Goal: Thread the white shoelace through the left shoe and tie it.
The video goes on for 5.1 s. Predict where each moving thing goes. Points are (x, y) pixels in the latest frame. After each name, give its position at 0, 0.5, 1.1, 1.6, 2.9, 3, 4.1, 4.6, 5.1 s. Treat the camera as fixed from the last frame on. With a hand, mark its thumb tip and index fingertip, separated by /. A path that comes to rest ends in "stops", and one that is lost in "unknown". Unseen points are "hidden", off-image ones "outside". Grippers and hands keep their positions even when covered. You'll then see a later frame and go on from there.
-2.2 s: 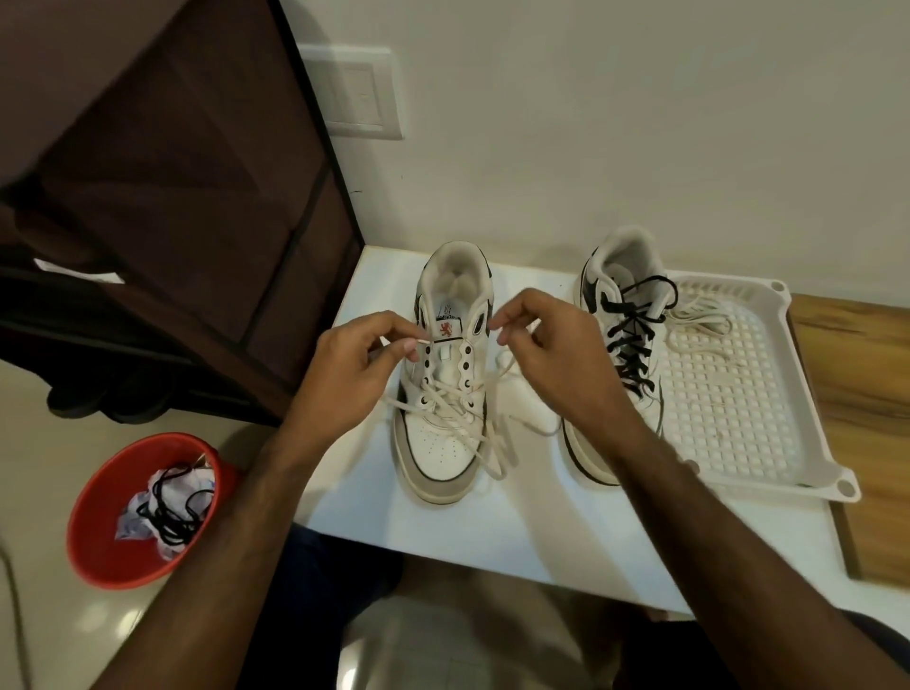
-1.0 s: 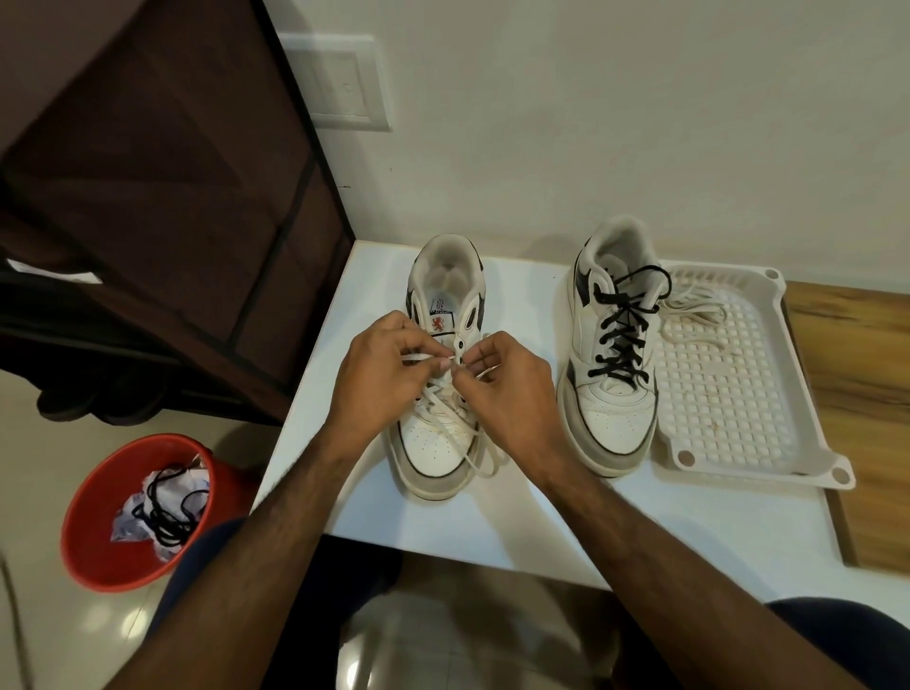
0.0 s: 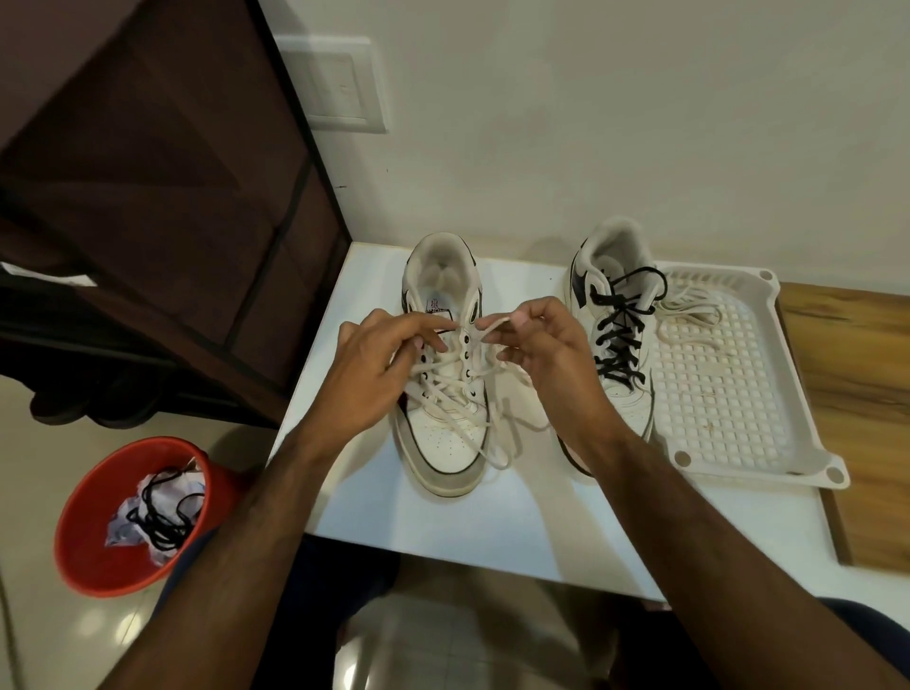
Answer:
white shoelace: (455, 390) (455, 389) (462, 387) (475, 363) (505, 354) (504, 355) (451, 362) (448, 363) (433, 370)
white sneaker with white lace: (444, 367) (443, 366) (443, 366) (442, 366) (430, 376) (430, 377) (423, 380) stops
left hand: (415, 336)/(455, 322) (402, 346)/(452, 332) (431, 347)/(455, 328) (407, 358)/(463, 335) (479, 410)/(461, 383) (473, 411)/(462, 383) (390, 318)/(391, 299) (373, 294)/(393, 328) (318, 317)/(309, 350)
right hand: (519, 315)/(518, 322) (479, 350)/(487, 367) (469, 359)/(495, 338) (571, 274)/(577, 284) (536, 292)/(527, 276) (535, 296)/(529, 272) (517, 290)/(527, 329) (497, 307)/(504, 346) (580, 247)/(582, 284)

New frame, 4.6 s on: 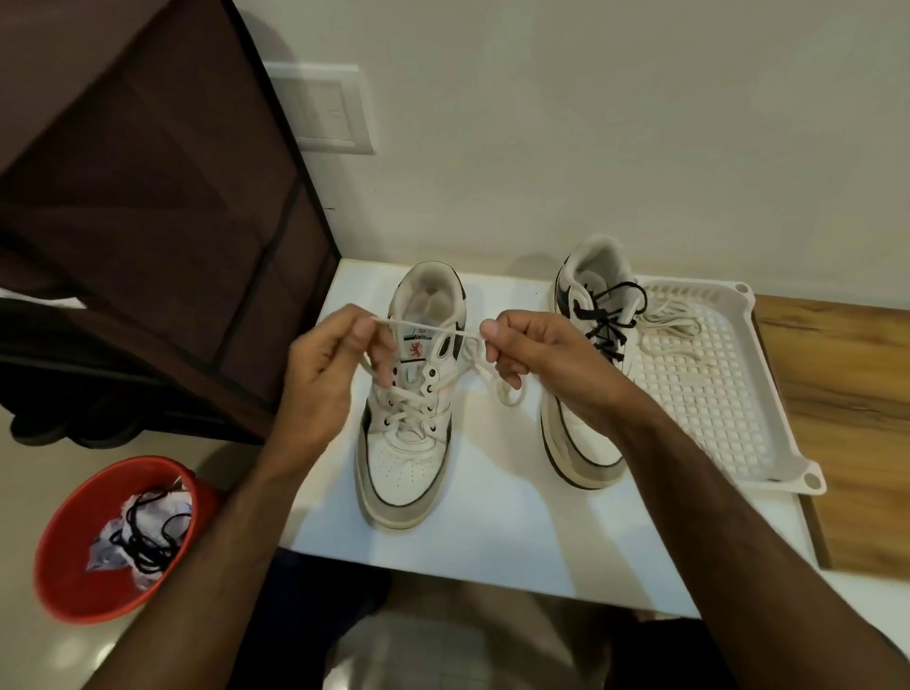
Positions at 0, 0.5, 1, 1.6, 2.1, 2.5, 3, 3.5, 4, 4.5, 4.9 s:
white shoelace: (438, 378) (423, 385) (470, 397) (424, 396) (417, 398) (410, 407) (400, 413) (407, 413) (409, 409) (415, 409) (417, 411)
left hand: (364, 312)/(384, 344) (310, 335)/(300, 368) (361, 336)/(421, 371) (408, 364)/(420, 349) (413, 370)/(404, 340) (409, 360)/(378, 366) (378, 370)/(375, 373) (395, 388)/(387, 384) (360, 345)/(357, 357) (404, 392)/(381, 399) (407, 393)/(389, 381)
right hand: (485, 324)/(492, 361) (563, 266)/(566, 301) (504, 317)/(487, 295) (452, 354)/(455, 356) (440, 364)/(431, 349) (420, 378)/(418, 376) (413, 382)/(416, 385) (418, 394)/(408, 388) (415, 381)/(401, 372) (429, 381)/(414, 368) (428, 382)/(414, 368)

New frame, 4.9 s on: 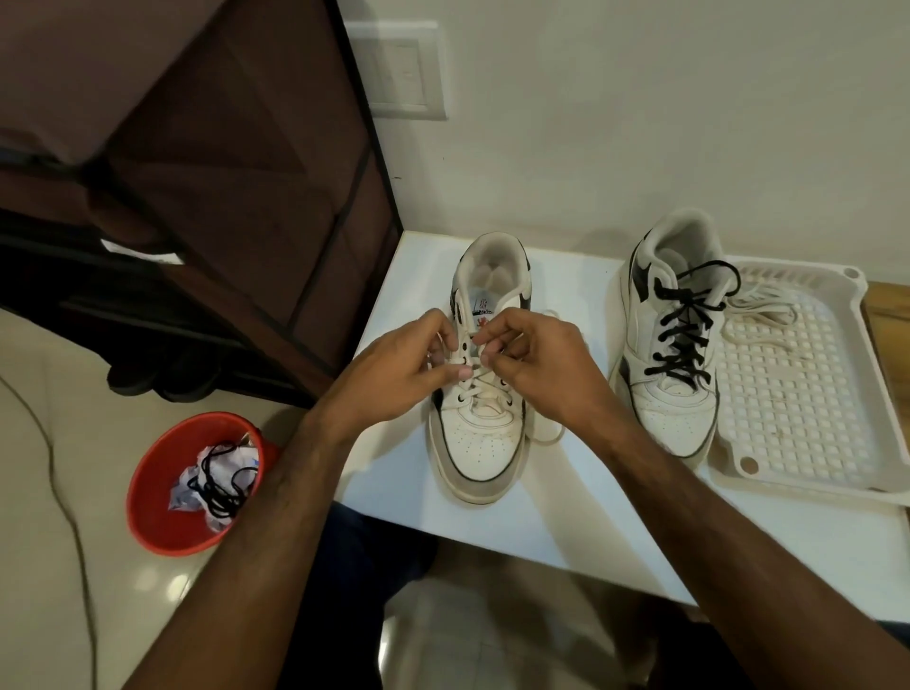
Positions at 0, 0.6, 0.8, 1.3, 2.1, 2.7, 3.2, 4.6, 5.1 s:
white shoelace: (481, 387) (471, 379) (480, 388) (475, 375) (471, 372) (476, 379) (466, 369) (478, 371) (479, 382)
left hand: (471, 369)/(453, 355) (400, 286)/(398, 309) (471, 355)/(439, 342) (428, 293)/(431, 318) (413, 298)/(413, 322) (455, 340)/(440, 357) (400, 275)/(411, 302) (322, 245)/(342, 279) (415, 304)/(434, 289)
right hand: (493, 359)/(479, 343) (491, 364)/(479, 347) (491, 357)/(483, 336) (499, 339)/(491, 323) (489, 366)/(478, 336) (518, 350)/(489, 334) (500, 355)/(476, 329) (540, 367)/(537, 403) (519, 389)/(544, 410)

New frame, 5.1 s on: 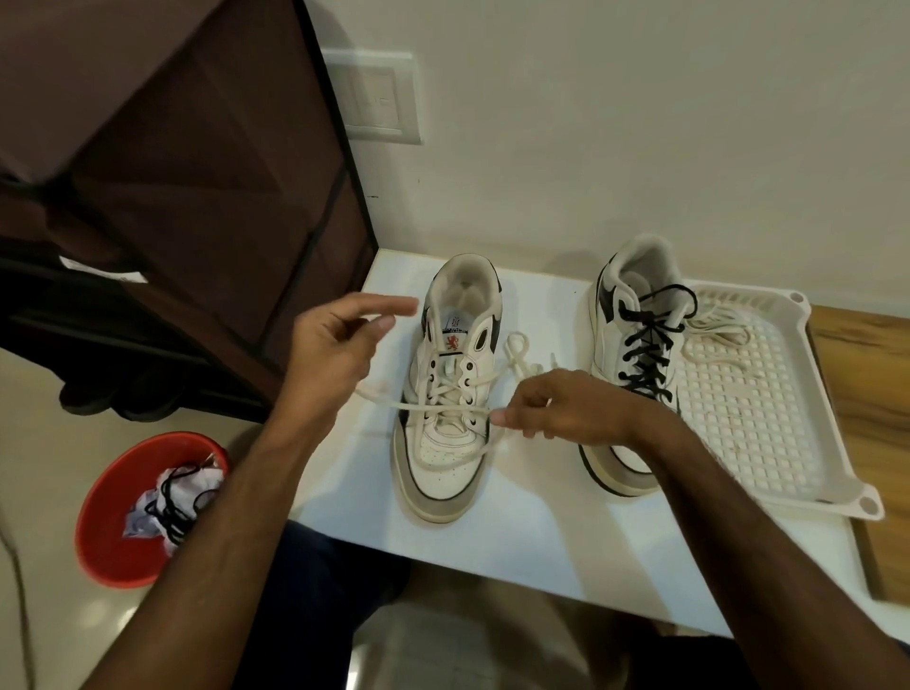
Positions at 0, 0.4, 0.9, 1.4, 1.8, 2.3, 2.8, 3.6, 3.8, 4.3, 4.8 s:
white shoelace: (452, 400) (449, 412) (452, 408) (454, 408) (453, 411) (455, 412) (467, 417) (473, 415) (500, 379) (466, 392) (487, 383)
left hand: (389, 323)/(407, 308) (433, 350)/(445, 340) (459, 361)/(466, 352) (469, 367)/(451, 353) (468, 367)/(450, 353) (471, 371)/(453, 355) (486, 376)/(484, 323) (489, 382)/(488, 312) (483, 382)/(492, 316) (444, 346)/(491, 329) (433, 351)/(487, 328)
right hand: (491, 407)/(516, 427) (445, 368)/(481, 373) (486, 372)/(490, 377) (480, 373)/(487, 375) (477, 369)/(488, 374) (474, 370)/(486, 375) (504, 363)/(499, 368) (485, 371)/(493, 378) (558, 316)/(559, 328) (475, 374)/(494, 372) (555, 323)/(563, 339)

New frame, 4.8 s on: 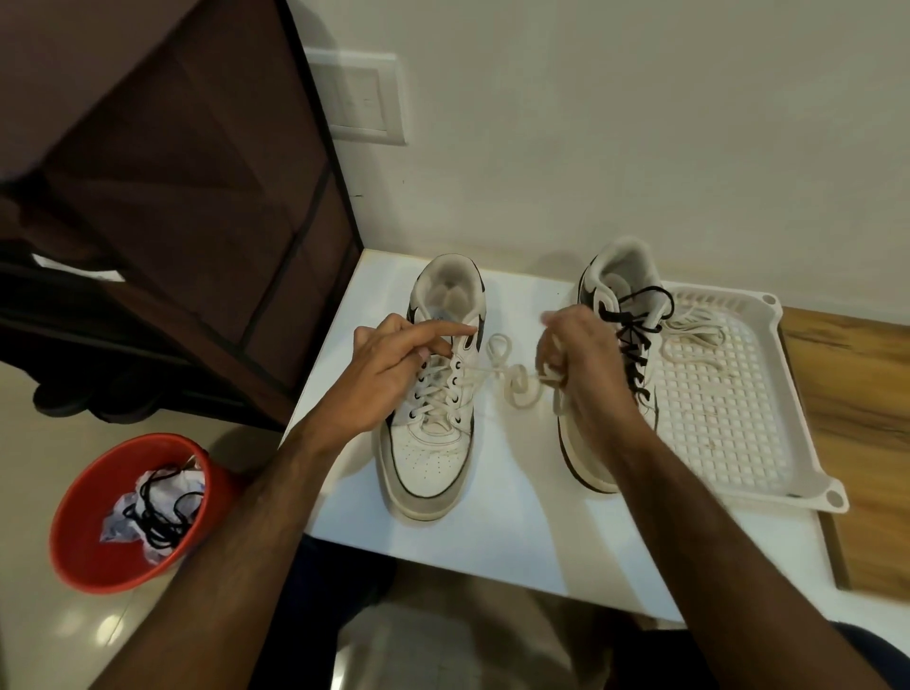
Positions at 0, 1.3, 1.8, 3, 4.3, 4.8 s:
white shoelace: (469, 381) (521, 371) (522, 381) (459, 365) (537, 370) (454, 392)
left hand: (416, 350)/(469, 328) (473, 383)/(471, 370) (481, 388)/(487, 398) (397, 311)/(410, 301) (521, 401)/(533, 380) (451, 351)/(416, 348)
right hand: (536, 323)/(544, 339) (533, 310)/(528, 315) (539, 317)/(533, 307) (537, 303)/(520, 328) (569, 279)/(565, 274) (467, 358)/(474, 355)

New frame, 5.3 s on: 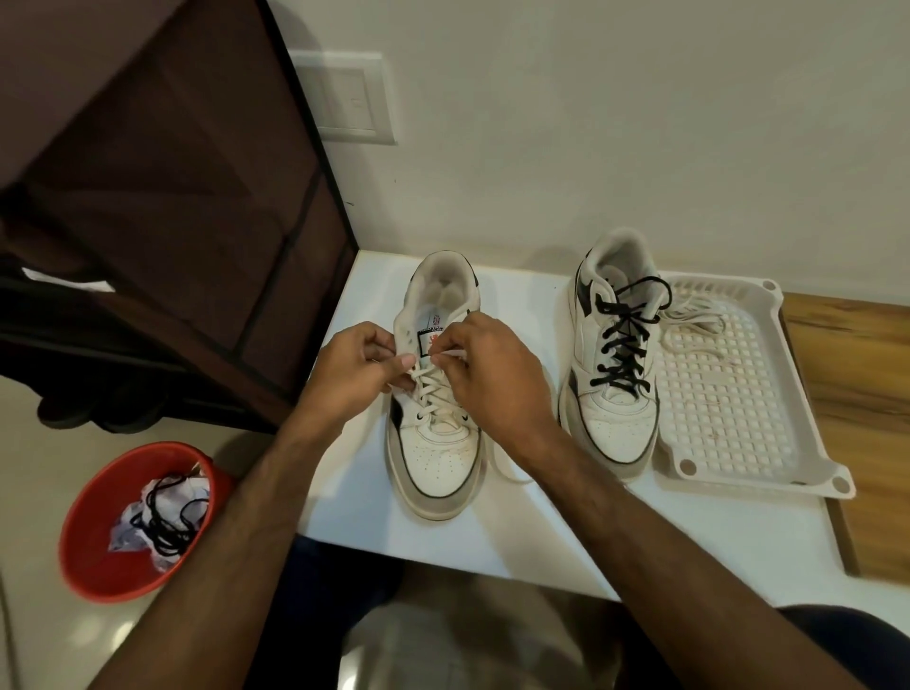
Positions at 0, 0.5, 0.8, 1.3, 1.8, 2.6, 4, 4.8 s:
white shoelace: (434, 394) (426, 397) (427, 395) (428, 380) (436, 394) (437, 389) (416, 374) (426, 386)
left hand: (410, 360)/(393, 356) (413, 358)/(396, 354) (414, 361)/(409, 372) (335, 293)/(338, 319) (415, 348)/(406, 376) (398, 330)/(395, 350) (365, 297)/(367, 317) (296, 276)/(298, 313)
right hand: (436, 353)/(434, 349) (424, 358)/(425, 353) (428, 360)/(423, 351) (438, 366)/(428, 350) (450, 368)/(431, 355) (486, 385)/(433, 357) (441, 378)/(418, 351) (446, 399)/(464, 415)

